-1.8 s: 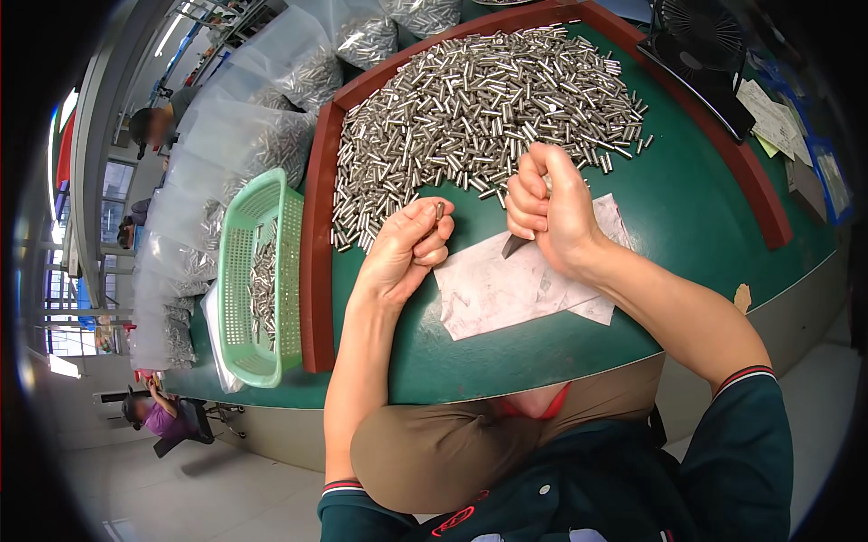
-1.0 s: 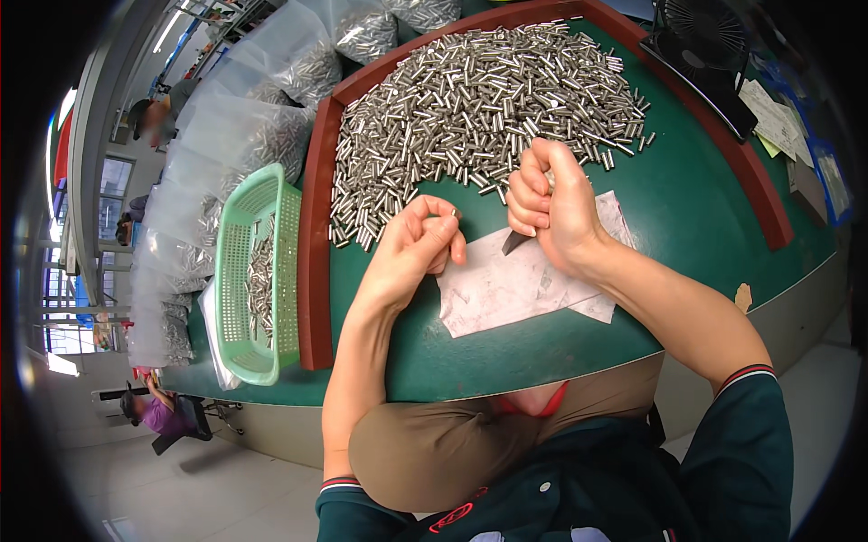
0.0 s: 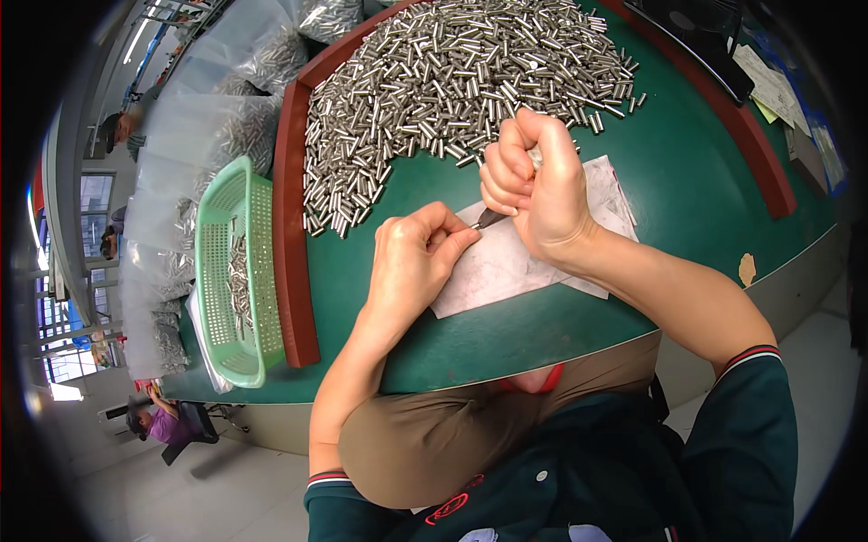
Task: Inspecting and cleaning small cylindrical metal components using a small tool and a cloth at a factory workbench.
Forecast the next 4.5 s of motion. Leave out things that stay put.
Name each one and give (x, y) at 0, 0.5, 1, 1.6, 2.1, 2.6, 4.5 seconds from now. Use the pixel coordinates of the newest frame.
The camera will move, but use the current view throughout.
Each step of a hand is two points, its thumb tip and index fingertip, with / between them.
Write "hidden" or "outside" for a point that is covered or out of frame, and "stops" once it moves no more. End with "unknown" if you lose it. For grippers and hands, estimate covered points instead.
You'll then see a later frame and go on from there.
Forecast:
small steel cylinder: (475, 228) (474, 228) (435, 210) (384, 189) hidden hidden hidden
left hand: (465, 237)/(450, 239) (466, 236)/(451, 240) (468, 231)/(451, 235) (356, 169)/(386, 177) (268, 180)/(287, 179) (352, 181)/(345, 179) (399, 179)/(389, 178)
right hand: (519, 117)/(530, 169) (504, 123)/(522, 178) (473, 152)/(498, 206) (498, 131)/(519, 188) (504, 127)/(525, 183) (504, 132)/(525, 177) (505, 126)/(522, 172)

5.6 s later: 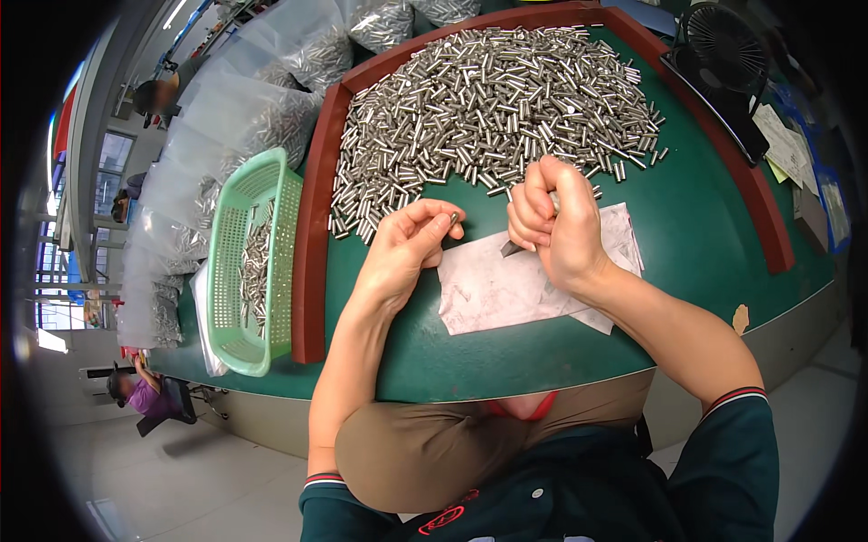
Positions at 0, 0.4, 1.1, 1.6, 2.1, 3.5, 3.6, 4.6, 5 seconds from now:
small steel cylinder: hidden hidden hidden hidden hidden (454, 227) (462, 232) (490, 254) (489, 254)
left hand: (445, 217)/(456, 218) (407, 188)/(430, 210) (446, 212)/(455, 216) (441, 207)/(459, 217) (403, 210)/(395, 209) (447, 215)/(459, 225) (454, 221)/(465, 231) (479, 262)/(466, 263) (479, 260)/(466, 263)

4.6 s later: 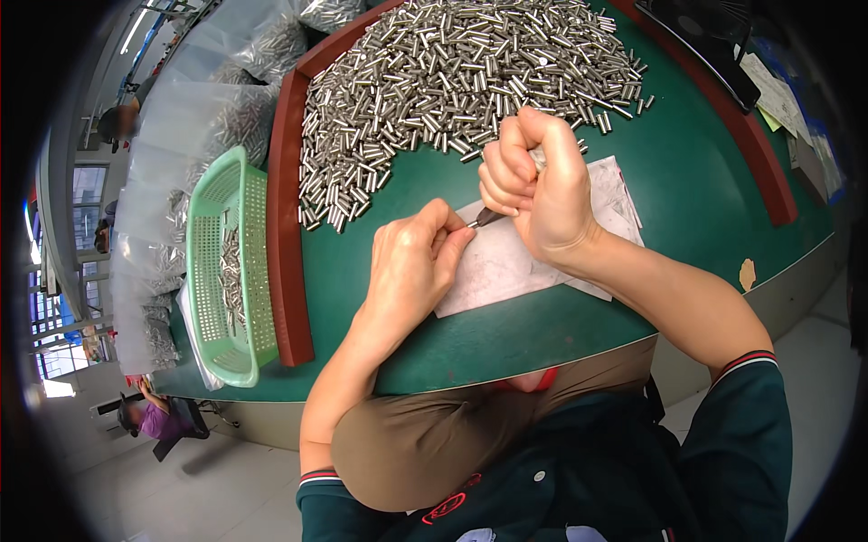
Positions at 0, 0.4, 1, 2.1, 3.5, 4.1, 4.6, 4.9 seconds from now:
small steel cylinder: hidden hidden hidden hidden (422, 181) (425, 189) (476, 232) (475, 231)
left hand: (461, 234)/(446, 237) (461, 233)/(447, 237) (463, 229)/(449, 233) (433, 185)/(418, 179) (412, 187)/(418, 182) (417, 191)/(429, 187) (462, 242)/(450, 242) (460, 243)/(447, 243)

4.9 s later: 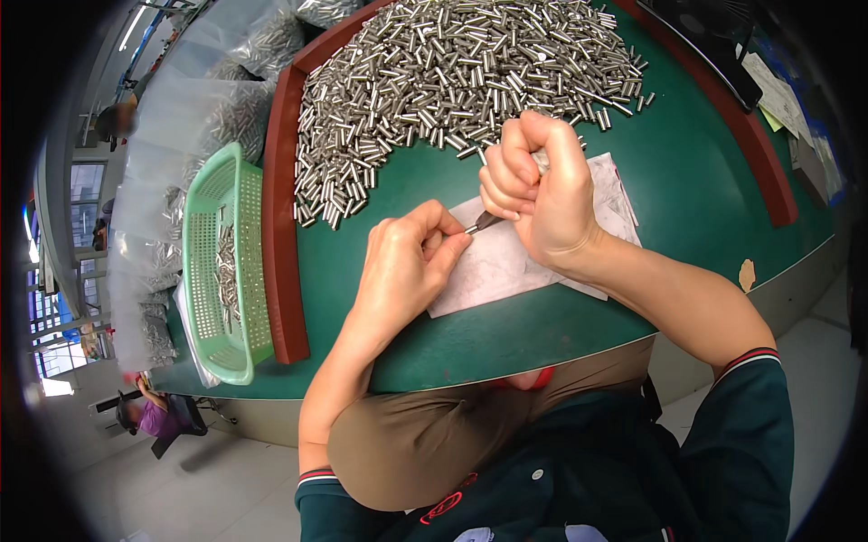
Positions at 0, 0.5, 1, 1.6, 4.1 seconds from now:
small steel cylinder: (471, 229) (470, 230) (469, 226) (422, 190) hidden
left hand: (455, 241)/(442, 240) (455, 241)/(445, 241) (453, 232)/(442, 234) (409, 184)/(431, 184) (356, 164)/(364, 179)
right hand: (521, 118)/(537, 175) (508, 127)/(525, 191) (497, 132)/(514, 195) (501, 130)/(520, 192) unknown

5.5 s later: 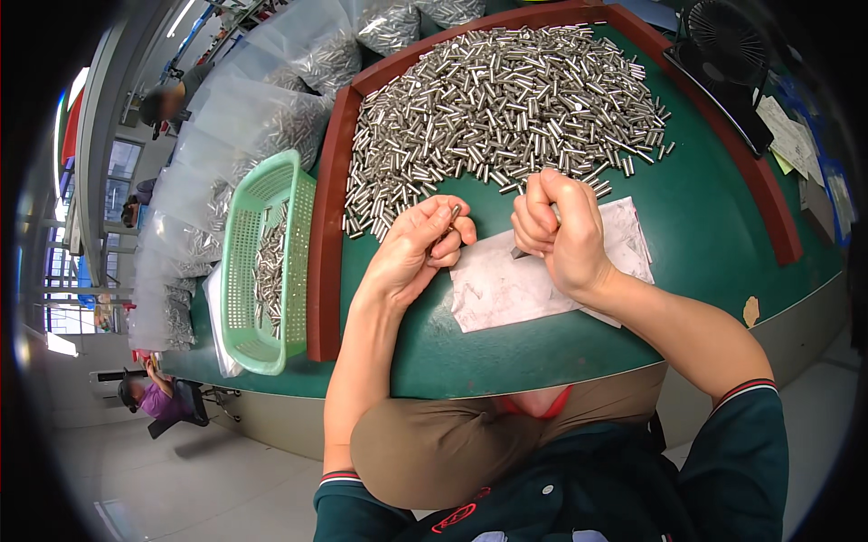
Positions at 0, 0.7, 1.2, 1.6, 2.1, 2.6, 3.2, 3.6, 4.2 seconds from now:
small steel cylinder: (454, 214) (431, 203) (407, 209) hidden hidden hidden hidden hidden hidden
small steel cylinder: hidden hidden hidden hidden hidden (450, 207) (503, 257) stops
left hand: (444, 203)/(461, 212) (417, 195)/(438, 201) (398, 196)/(410, 207) (420, 224)/(401, 223) (411, 189)/(416, 203) (441, 206)/(448, 207) (493, 254)/(483, 251) (493, 261)/(478, 256) (493, 262)/(477, 259)

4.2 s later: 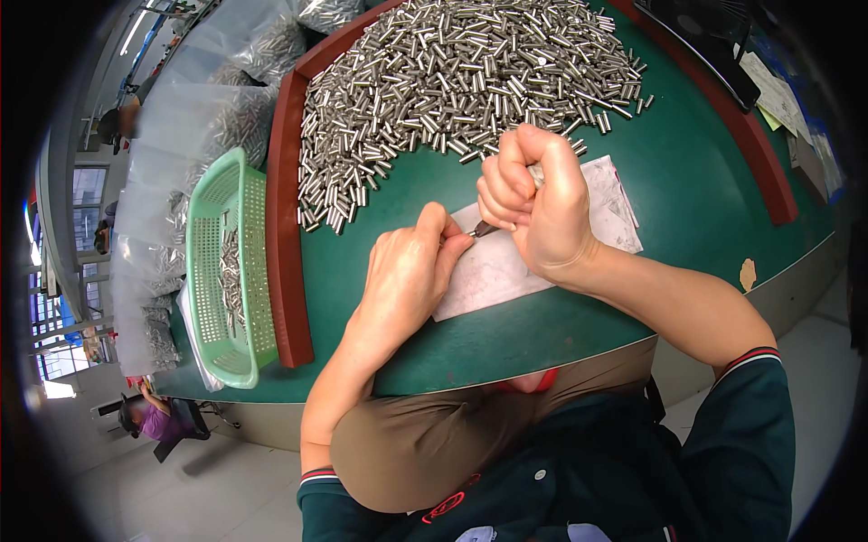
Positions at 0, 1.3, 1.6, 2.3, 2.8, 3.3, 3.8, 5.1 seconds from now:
small steel cylinder: (472, 234) (416, 197) (401, 194) hidden hidden hidden hidden hidden
left hand: (461, 240)/(442, 239) (406, 184)/(424, 210) (385, 181)/(407, 203) (376, 186)/(362, 192) (391, 186)/(378, 190) (179, 225)/(188, 219) (398, 179)/(379, 176) (395, 187)/(391, 181)

